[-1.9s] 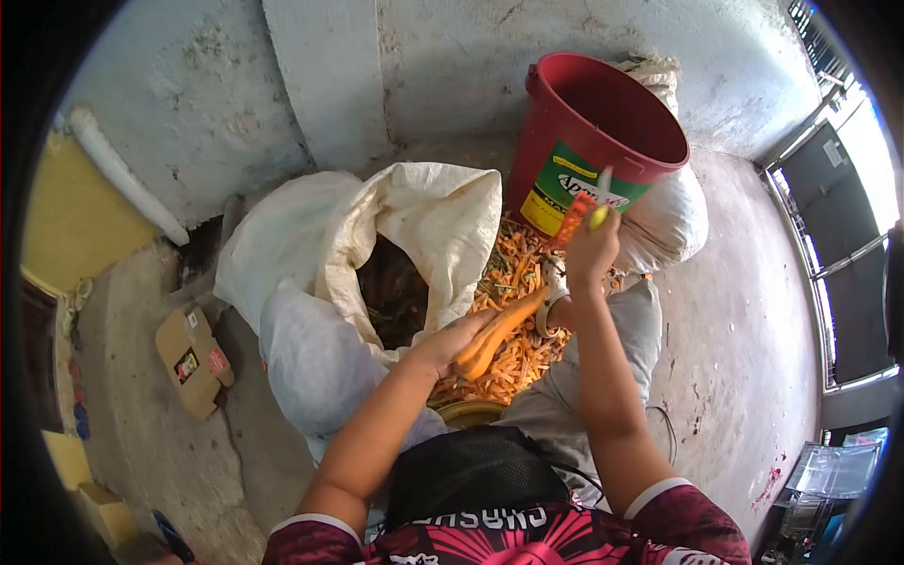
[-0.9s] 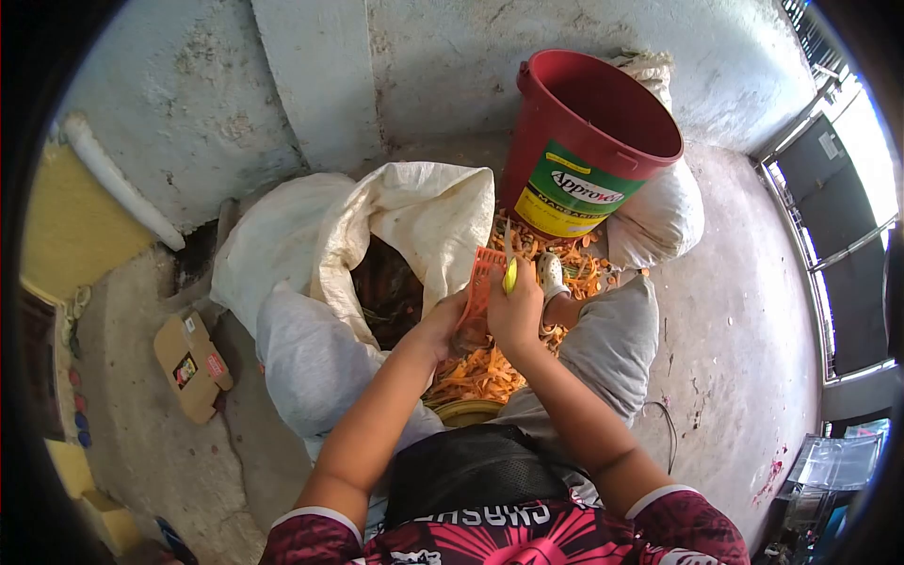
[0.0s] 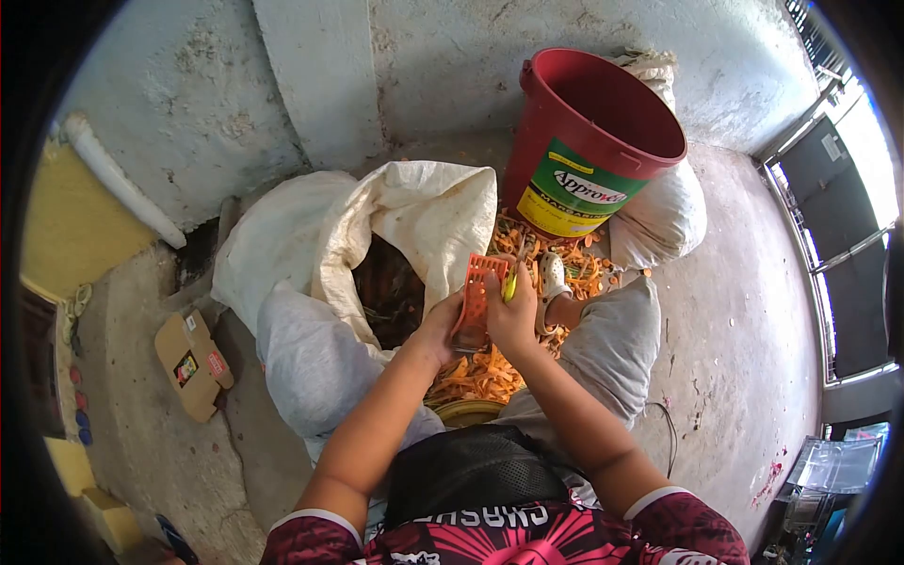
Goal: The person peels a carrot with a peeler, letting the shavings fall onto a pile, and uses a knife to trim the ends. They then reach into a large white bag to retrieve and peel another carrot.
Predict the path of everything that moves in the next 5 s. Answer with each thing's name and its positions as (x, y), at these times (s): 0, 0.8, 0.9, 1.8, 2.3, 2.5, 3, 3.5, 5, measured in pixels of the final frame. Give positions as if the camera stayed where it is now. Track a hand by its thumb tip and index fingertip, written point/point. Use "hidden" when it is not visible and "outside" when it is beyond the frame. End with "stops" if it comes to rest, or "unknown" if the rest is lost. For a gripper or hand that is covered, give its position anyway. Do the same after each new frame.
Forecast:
long orange carrot: (469, 333) (483, 317) (472, 314) (488, 317) (490, 325) (483, 324) (470, 315) (486, 337) (471, 312)
orange plastic peeler: (479, 292) (584, 224) (553, 240) (579, 232) (580, 237) (593, 238) (512, 282) (523, 264) (528, 265)
yellow-handled knife: (513, 275) (618, 216) (591, 226) (610, 224) (613, 234) (633, 234) (555, 265) (556, 249) (567, 252)
left hand: (471, 290)/(488, 292) (483, 296)/(503, 312) (470, 284)/(489, 297) (482, 295)/(499, 314) (483, 299)/(505, 332) (480, 297)/(503, 331) (470, 286)/(491, 301) (486, 306)/(503, 326) (467, 285)/(487, 302)
right hand: (490, 272)/(496, 260) (599, 213)/(601, 212) (565, 227)/(564, 224) (591, 220)/(593, 219) (599, 226)/(601, 228) (609, 229)/(607, 229) (530, 264)/(531, 258) (540, 247)/(551, 241) (543, 252)/(545, 254)

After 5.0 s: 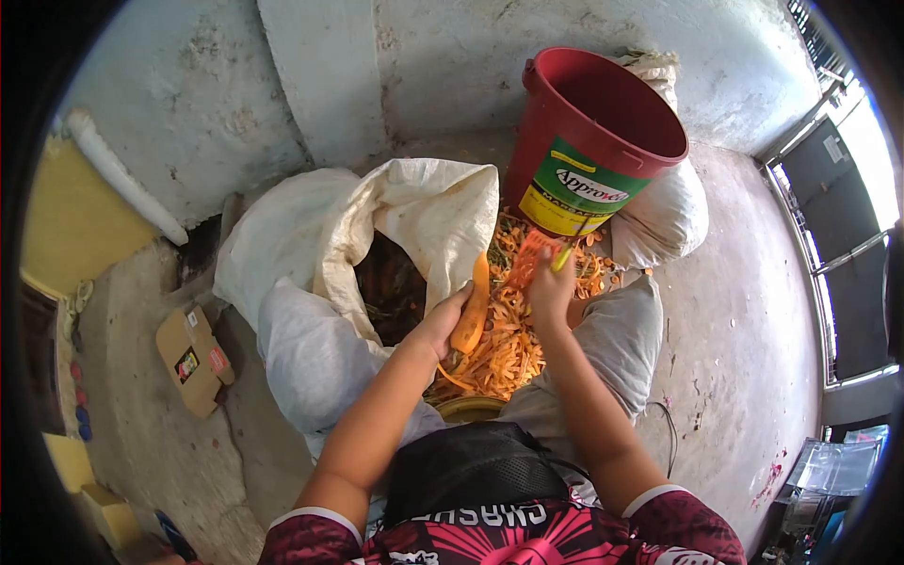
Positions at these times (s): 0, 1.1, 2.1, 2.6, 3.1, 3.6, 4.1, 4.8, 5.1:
long orange carrot: (473, 308) (481, 313) (458, 274) (467, 295) (468, 301) (465, 305) (460, 312) (464, 297) (467, 296)
orange plastic peeler: (530, 261) (566, 231) (514, 333) (512, 319) (510, 330) (509, 335) (510, 340) (490, 338) (488, 338)
yellow-handled knife: (569, 249) (597, 223) (518, 297) (537, 279) (528, 282) (525, 286) (520, 292) (501, 306) (503, 304)
left hand: (469, 281)/(489, 298) (483, 298)/(496, 308) (474, 285)/(474, 278) (472, 307)/(457, 298) (466, 313)/(458, 301) (462, 315)/(457, 301) (454, 319)/(454, 309) (469, 310)/(453, 301) (467, 311)/(455, 300)
right hand: (545, 249)/(547, 250) (582, 218)/(588, 217) (510, 311)/(515, 309) (517, 288)/(509, 283) (511, 299)/(501, 298) (506, 306)/(497, 300) (505, 313)/(497, 307) (490, 314)/(493, 310) (489, 314)/(491, 309)

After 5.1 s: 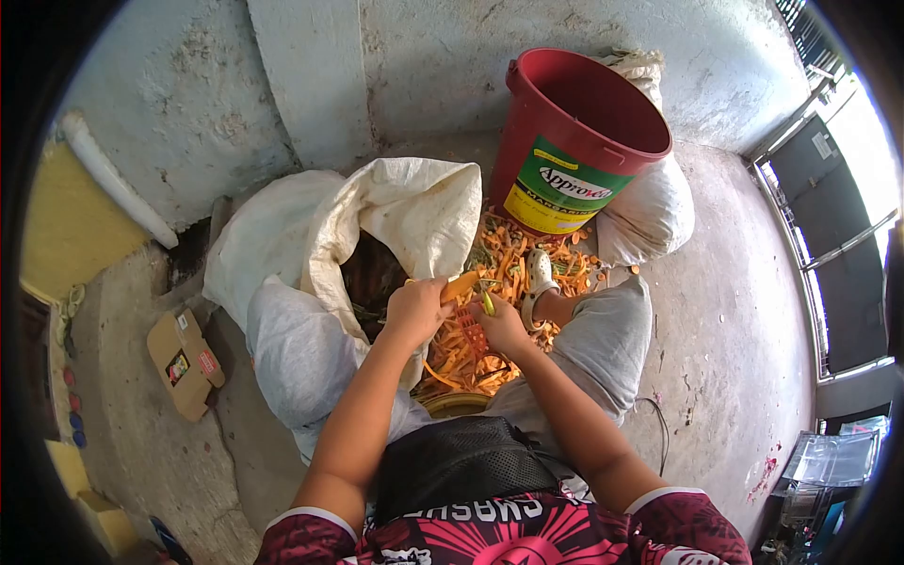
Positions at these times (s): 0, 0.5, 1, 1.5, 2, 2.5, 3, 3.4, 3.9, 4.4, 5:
long orange carrot: (449, 291) (474, 291) (441, 277) (449, 307) (442, 293) (454, 301) (445, 297) (463, 310) (456, 317) (608, 118) hidden
orange plastic peeler: (472, 332) (474, 328) (476, 324) (479, 334) (470, 344) (472, 341) (529, 270) (518, 266) (474, 331) (614, 157) (488, 228)
yellow-handled knife: (486, 298) (491, 288) (497, 277) (495, 283) (475, 306) (482, 310) (562, 259) (555, 256) (497, 279) (636, 121) (484, 204)
left hand: (449, 305)/(438, 295) (487, 304)/(479, 291) (432, 265)/(442, 260) (457, 327)/(450, 306) (445, 311)/(441, 290) (457, 320)/(450, 303) (456, 313)/(439, 303) (465, 331)/(451, 316) (454, 336)/(440, 307) (441, 353)/(427, 326) (403, 323)/(395, 320)
right hand: (472, 308)/(474, 304) (464, 320)/(465, 317) (471, 298)/(461, 291) (476, 304)/(469, 291) (465, 319)/(460, 315) (471, 320)/(468, 314) (546, 253)/(545, 255) (542, 249)/(540, 250) (477, 296)/(466, 304) (614, 128)/(599, 125) (484, 214)/(486, 211)

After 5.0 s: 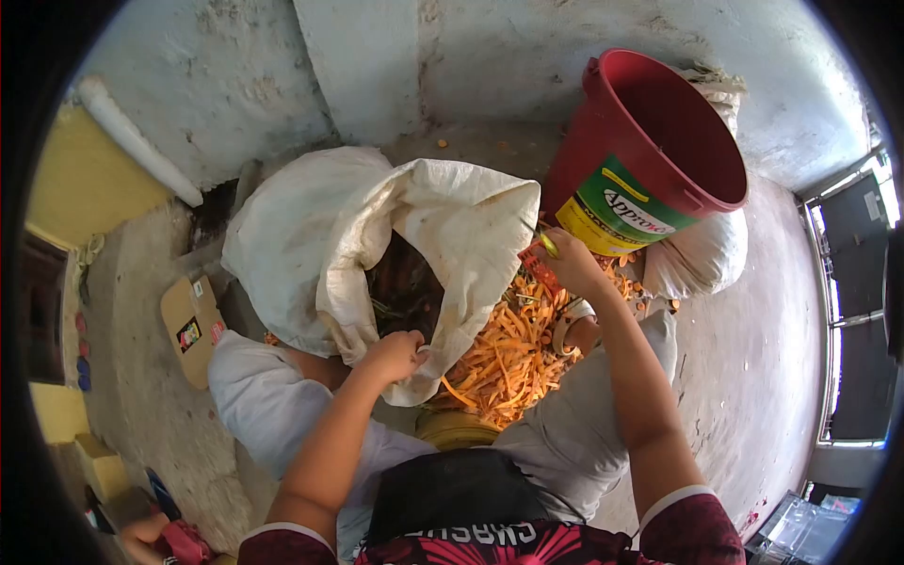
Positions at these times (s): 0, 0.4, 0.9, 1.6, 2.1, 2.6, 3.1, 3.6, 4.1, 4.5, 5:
thick orange carrot: hidden hidden hidden (411, 275) (348, 261) (445, 294) (478, 317) (487, 344) (477, 337) (473, 366) (486, 358)
orange plastic peeler: (540, 267) (540, 248) (535, 239) (543, 235) (561, 263) (540, 357) (511, 384) (526, 354) (545, 315) (495, 330) (547, 275)
yellow-handled knife: (541, 237) (541, 222) (540, 220) (546, 209) (567, 233) (542, 325) (485, 366) (511, 343) (592, 292) (544, 302) (587, 255)
left hand: (426, 353)/(419, 345) (394, 303)/(385, 302) (382, 293)/(373, 277) (411, 275)/(401, 278) (242, 214)/(282, 212) (465, 304)/(460, 292) (490, 333)/(480, 321) (501, 346)/(499, 341) (473, 306)/(497, 322) (480, 318)/(503, 327) (480, 326)/(501, 345)
right hand: (539, 251)/(541, 245) (536, 231)/(546, 230) (536, 227)/(540, 221) (542, 218)/(547, 215) (560, 244)/(567, 245) (539, 343)/(530, 336) (511, 381)/(514, 367) (522, 356)/(528, 352) (561, 291)/(550, 295) (514, 305)/(514, 311) (567, 260)/(572, 262)

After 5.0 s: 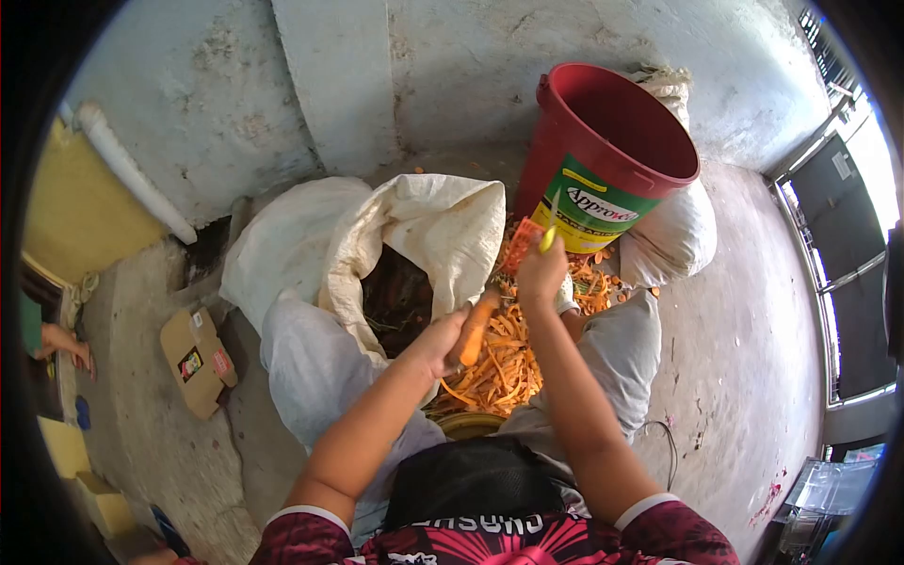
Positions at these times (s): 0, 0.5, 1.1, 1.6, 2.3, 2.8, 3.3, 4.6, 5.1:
thick orange carrot: (476, 328) (469, 307) (482, 329) (471, 335) (478, 323) (468, 340) (476, 328) (465, 342) (476, 326)
orange plastic peeler: (520, 251) (538, 252) (522, 269) (495, 286) (560, 248) (482, 297) (527, 263) (481, 299) (561, 245)
yellow-handled knife: (551, 230) (573, 232) (554, 261) (539, 268) (601, 244) (511, 284) (570, 250) (513, 286) (593, 239)
left hand: (468, 300)/(488, 315) (461, 287)/(486, 294) (479, 304)/(498, 315) (472, 300)/(494, 311) (475, 291)/(496, 310) (478, 297)/(495, 305) (473, 298)/(494, 315) (474, 299)/(492, 304) (480, 296)/(495, 325)
right hand: (534, 236)/(539, 238) (548, 234)/(549, 229) (542, 254)/(555, 243) (512, 265)/(517, 254) (568, 243)/(569, 239) (491, 282)/(504, 263) (544, 250)/(541, 243) (494, 281)/(502, 266) (574, 234)/(582, 230)

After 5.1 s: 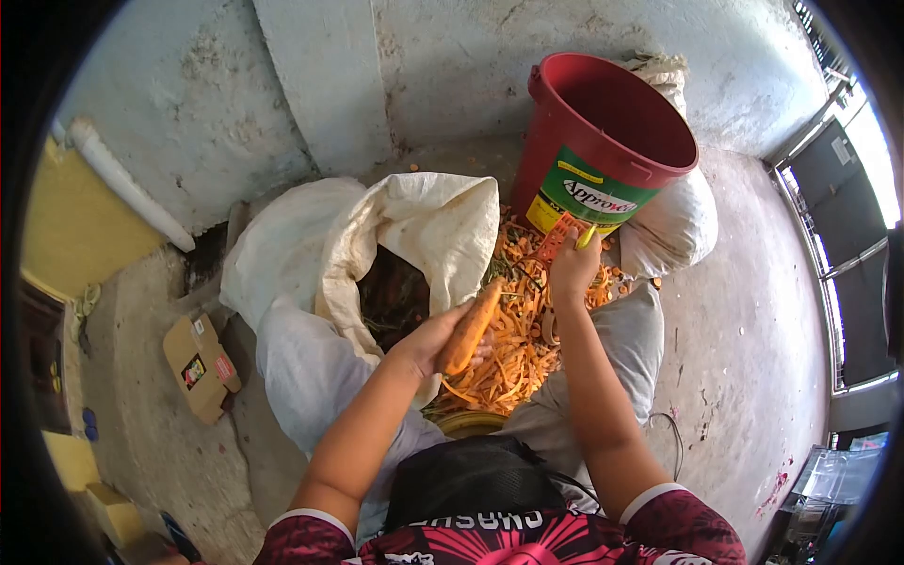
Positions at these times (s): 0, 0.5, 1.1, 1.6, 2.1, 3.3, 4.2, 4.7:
orange plastic peeler: (557, 240) (472, 296) (546, 244) (474, 296) (545, 248) (490, 280) (569, 238) (478, 296)
yellow-handled knife: (589, 233) (503, 280) (584, 235) (503, 282) (584, 237) (534, 260) (602, 237) (508, 283)
left hand: (474, 296)/(490, 326) (462, 288)/(486, 299) (473, 296)/(493, 312) (465, 290)/(487, 299) (467, 290)/(485, 310) (469, 294)/(491, 306) (478, 305)/(500, 319) (468, 293)/(489, 305)
right hand: (569, 229)/(578, 224) (484, 275)/(491, 263) (560, 231)/(563, 230) (488, 279)/(498, 263) (560, 232)/(565, 230) (503, 262)/(508, 252) (585, 229)/(595, 224) (493, 278)/(498, 267)

